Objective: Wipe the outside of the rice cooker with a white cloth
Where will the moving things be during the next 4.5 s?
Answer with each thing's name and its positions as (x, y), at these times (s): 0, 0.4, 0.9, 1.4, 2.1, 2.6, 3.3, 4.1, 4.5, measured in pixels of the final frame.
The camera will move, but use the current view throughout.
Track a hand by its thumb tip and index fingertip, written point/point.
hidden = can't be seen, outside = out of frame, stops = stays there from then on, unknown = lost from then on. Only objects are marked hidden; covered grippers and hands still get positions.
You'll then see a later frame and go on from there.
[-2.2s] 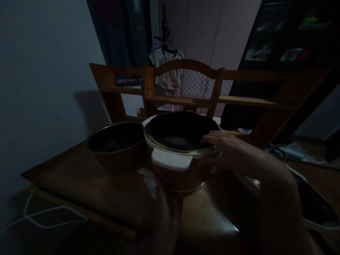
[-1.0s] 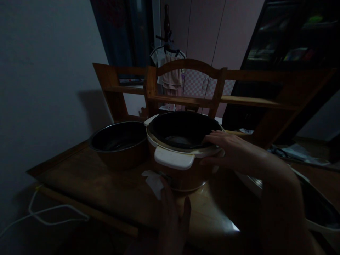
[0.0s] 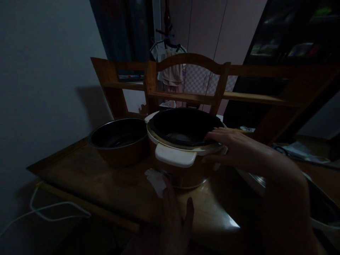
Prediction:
white cloth: (156, 182) (171, 191) (168, 189) (172, 194) (192, 197) (189, 188) (187, 175) (200, 182) (144, 153)
left hand: (187, 199)/(166, 180) (197, 218)/(177, 195) (189, 201)/(169, 182) (196, 209)/(174, 192) (222, 227)/(195, 195) unknown

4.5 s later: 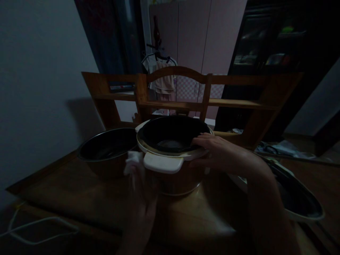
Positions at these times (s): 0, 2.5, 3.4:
brown and white rice cooker: (175, 155) (162, 166) (161, 160)
left hand: (155, 187)/(135, 169) (162, 185)/(136, 158) (157, 177)/(144, 156)
right hand: (192, 163)/(189, 146) (156, 174)/(172, 160) (174, 175)/(179, 149)

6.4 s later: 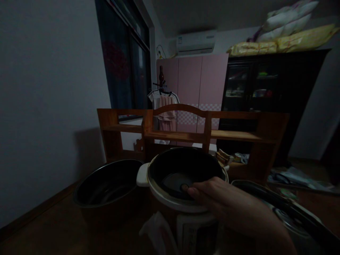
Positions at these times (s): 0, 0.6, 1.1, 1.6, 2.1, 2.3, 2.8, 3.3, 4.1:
white cloth: hidden (161, 233) (155, 231) (112, 219) (149, 224) (145, 223) (153, 213) (154, 211) (155, 207)
right hand: (192, 191)/(194, 204) (204, 182)/(209, 198) (202, 186)/(216, 205) (200, 186)/(217, 205) (195, 188)/(209, 205) (194, 188)/(207, 204) stops

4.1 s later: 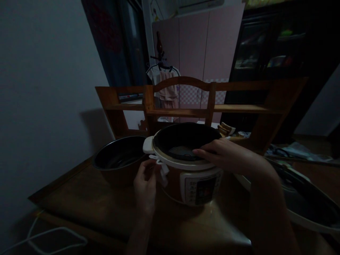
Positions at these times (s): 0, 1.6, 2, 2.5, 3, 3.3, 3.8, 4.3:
white cloth: (161, 169) (171, 193) (177, 200) (172, 200) (169, 193) (168, 189) (162, 184) (157, 180)
left hand: (158, 164)/(155, 161) (172, 195)/(174, 196) (172, 198)/(173, 200) (168, 197)/(168, 196) unknown
right hand: (194, 152)/(204, 164) (196, 153)/(205, 164) (197, 154)/(201, 161) (197, 154)/(200, 161) (197, 154)/(198, 160) stops

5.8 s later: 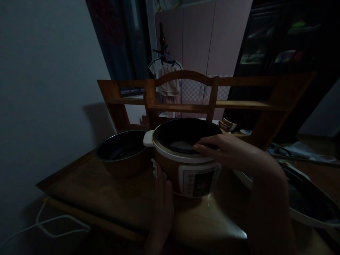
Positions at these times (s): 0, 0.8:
white cloth: (155, 169) (156, 162)

